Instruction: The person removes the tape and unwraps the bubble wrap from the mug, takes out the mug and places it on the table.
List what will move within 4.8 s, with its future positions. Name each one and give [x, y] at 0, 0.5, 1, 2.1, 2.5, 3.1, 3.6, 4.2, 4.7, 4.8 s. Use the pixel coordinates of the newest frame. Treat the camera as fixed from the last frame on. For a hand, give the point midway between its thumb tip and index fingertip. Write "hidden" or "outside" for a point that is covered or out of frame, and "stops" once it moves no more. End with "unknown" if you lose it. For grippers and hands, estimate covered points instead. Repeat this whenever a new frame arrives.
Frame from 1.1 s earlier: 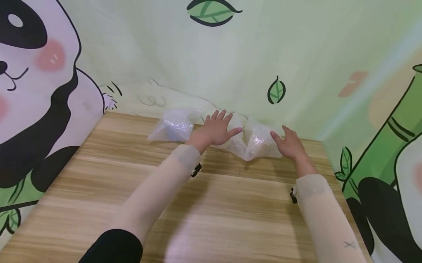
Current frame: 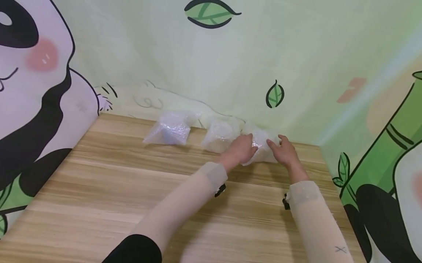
bubble-wrapped white mug: [262, 145] [262, 145] [265, 146] [267, 160] [264, 165] [258, 171] [257, 179] [244, 185] [227, 179] [225, 179]
left hand: [248, 140] [247, 143] [250, 144] [251, 157] [249, 164] [241, 171] [241, 178] [228, 182] [212, 180] [210, 180]
right hand: [267, 136] [267, 138] [269, 140] [273, 156] [270, 163] [263, 169] [264, 177] [250, 179] [234, 177] [231, 177]

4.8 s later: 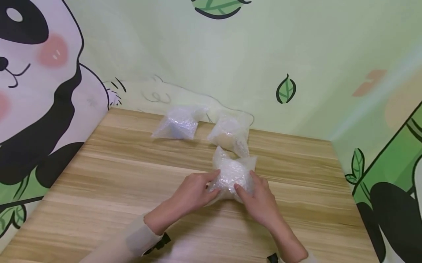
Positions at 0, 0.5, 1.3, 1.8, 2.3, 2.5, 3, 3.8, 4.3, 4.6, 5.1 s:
left hand: [217, 176] [214, 176] [224, 173] [230, 172] stops

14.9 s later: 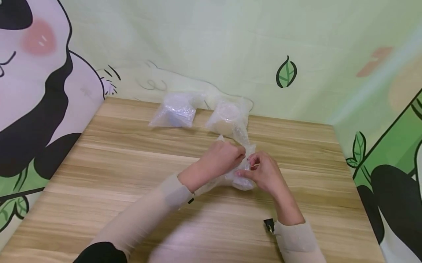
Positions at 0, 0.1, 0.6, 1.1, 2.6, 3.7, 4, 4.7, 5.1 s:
bubble-wrapped white mug: [237, 167] [237, 167] [236, 167] [234, 166] [228, 166] [225, 165] stops
left hand: [234, 154] [234, 155] [234, 152] [230, 148] [219, 140] [197, 132] [188, 132] [170, 134] [158, 135]
right hand: [240, 167] [239, 165] [238, 163] [237, 163] [232, 162] [230, 161] stops

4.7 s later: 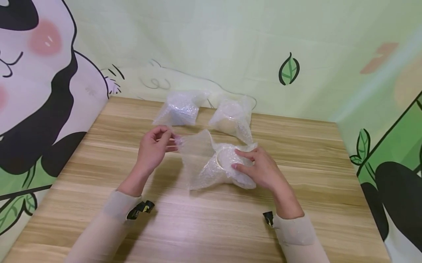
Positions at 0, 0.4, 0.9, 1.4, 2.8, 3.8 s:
left hand: [174, 133] [162, 134] [153, 128] [194, 150] [194, 165] [191, 166]

